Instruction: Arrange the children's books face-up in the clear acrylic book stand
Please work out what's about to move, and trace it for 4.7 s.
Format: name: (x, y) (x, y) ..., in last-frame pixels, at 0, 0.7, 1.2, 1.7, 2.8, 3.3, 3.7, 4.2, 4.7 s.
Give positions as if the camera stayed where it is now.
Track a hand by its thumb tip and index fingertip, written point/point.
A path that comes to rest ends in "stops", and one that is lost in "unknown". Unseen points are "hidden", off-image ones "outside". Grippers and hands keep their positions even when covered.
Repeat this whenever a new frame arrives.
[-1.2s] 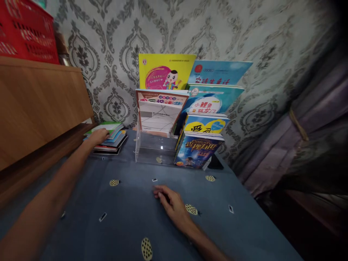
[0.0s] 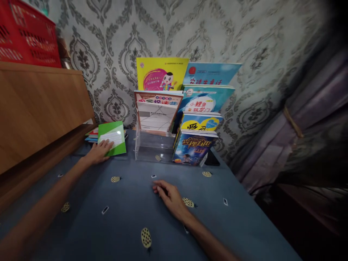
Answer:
green children's picture book: (112, 138) (114, 176) (139, 210) (165, 211) (167, 213) (166, 214) (165, 214) (163, 228) (154, 221)
left hand: (108, 156)/(114, 142) (120, 197)/(129, 183) (125, 201)/(127, 186) (145, 205)/(148, 193) (155, 209)/(166, 196) (149, 204)/(145, 187) (149, 204)/(145, 188) (152, 196)/(160, 186) (162, 196)/(165, 186)
right hand: (157, 186)/(152, 183) (159, 184)/(154, 181) (168, 183)/(162, 179) (166, 189)/(162, 190) (180, 203)/(175, 189) (178, 204)/(175, 190) (179, 203)/(175, 191) (186, 246)/(182, 225) outside/(177, 252)

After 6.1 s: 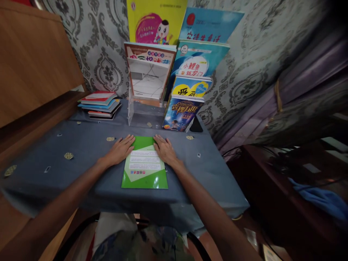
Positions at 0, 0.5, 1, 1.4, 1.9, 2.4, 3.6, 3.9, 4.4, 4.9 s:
green children's picture book: (145, 161) (145, 161) (145, 161) (145, 160) (146, 160) (144, 160) (143, 160) (143, 161) (144, 185) (151, 167)
left hand: (132, 147)/(136, 139) (126, 173)/(134, 161) (118, 196)/(131, 181) (146, 202)/(157, 186) (155, 183)/(163, 173) (135, 149)/(137, 139) (137, 148)/(137, 139) (137, 149)/(138, 139) (139, 166)/(142, 153) (117, 151)/(138, 161)
right hand: (155, 144)/(152, 138) (155, 144)/(153, 137) (155, 144)/(152, 137) (155, 144)/(152, 137) (155, 144)/(152, 137) (130, 157)/(134, 143) (145, 166)/(150, 152) (146, 188)/(149, 164) (162, 221)/(148, 200) (171, 176)/(168, 174)

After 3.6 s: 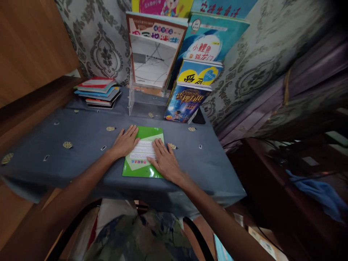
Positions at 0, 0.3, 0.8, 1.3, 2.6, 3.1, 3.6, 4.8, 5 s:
green children's picture book: (144, 151) (145, 152) (146, 174) (155, 157) (151, 143) stops
left hand: (138, 138)/(138, 129) (138, 139)/(139, 129) (141, 156)/(144, 143) (119, 140)/(140, 151) (135, 129)/(137, 126) (135, 127)/(140, 121) (134, 127)/(139, 119) (134, 126)/(140, 123) (134, 126)/(141, 124)
right hand: (147, 156)/(152, 142) (147, 177)/(151, 155) (163, 207)/(150, 188) (177, 166)/(173, 165) (164, 136)/(168, 143) (161, 134)/(157, 132) (145, 133)/(141, 126) (162, 129)/(158, 123) (163, 128)/(158, 123)

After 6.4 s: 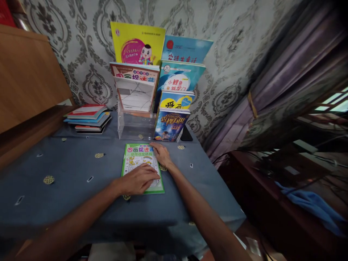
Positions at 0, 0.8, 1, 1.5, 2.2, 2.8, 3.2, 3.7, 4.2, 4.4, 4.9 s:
green children's picture book: (142, 167) (141, 168) (141, 168) (140, 168) (141, 167) (140, 167) (141, 168) (140, 168) (138, 168) (131, 170) (123, 170)
left hand: (154, 180)/(161, 181) (150, 175)/(157, 175) (146, 167)/(152, 165) (150, 155)/(153, 149) (153, 165)/(160, 161) (146, 179)/(155, 174) (127, 155)/(131, 150) (126, 155)/(132, 150) (126, 155)/(132, 150) (132, 155)/(133, 151) (147, 171)/(145, 165)
right hand: (154, 148)/(148, 144) (154, 148)/(149, 143) (155, 145)/(151, 139) (157, 143)/(152, 138) (154, 143)/(151, 140) (152, 148)/(150, 142) (149, 151)/(146, 146) (122, 190)/(116, 182) (144, 194)/(140, 180) (126, 215)/(123, 197) (136, 204)/(128, 201)

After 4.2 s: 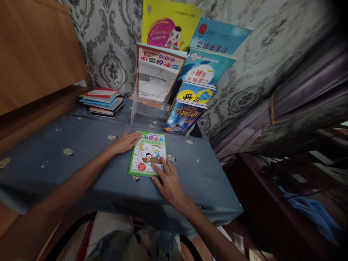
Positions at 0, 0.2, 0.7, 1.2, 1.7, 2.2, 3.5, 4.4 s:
green children's picture book: (148, 154) (142, 154) (134, 154) (134, 154) (135, 154) (140, 154) (141, 155) (153, 141)
left hand: (138, 141)/(142, 137) (143, 141)/(143, 138) (157, 157)/(155, 152) (155, 148)/(151, 153) (136, 150)/(138, 148) (149, 179)/(150, 170) (131, 146)/(132, 137) (132, 141)/(140, 138)
right hand: (152, 177)/(150, 165) (136, 191)/(134, 176) (148, 182)/(140, 179) (170, 161)/(165, 155) (157, 157)/(155, 152) (152, 144)/(151, 138) (148, 157)/(148, 147) (171, 147)/(165, 143)

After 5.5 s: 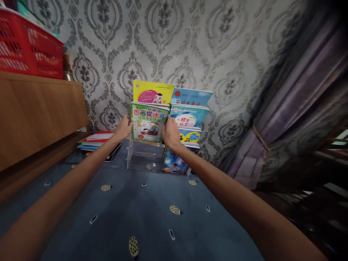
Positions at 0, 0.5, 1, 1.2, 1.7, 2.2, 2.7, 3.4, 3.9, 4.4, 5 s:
red and white children's book: (98, 138) (98, 138) (98, 138) (98, 138) (98, 138) (98, 138) (98, 138) (98, 138) (101, 137) (98, 142) (103, 180)
right hand: (164, 124)/(164, 117) (163, 120)/(163, 112) (158, 127)/(158, 119) (157, 129)/(157, 121) (150, 161)/(145, 150) (142, 190)/(140, 177) (139, 193)/(138, 181) (137, 193)/(136, 186) (139, 194)/(136, 188) (137, 194)/(134, 188) (140, 189)/(138, 184)

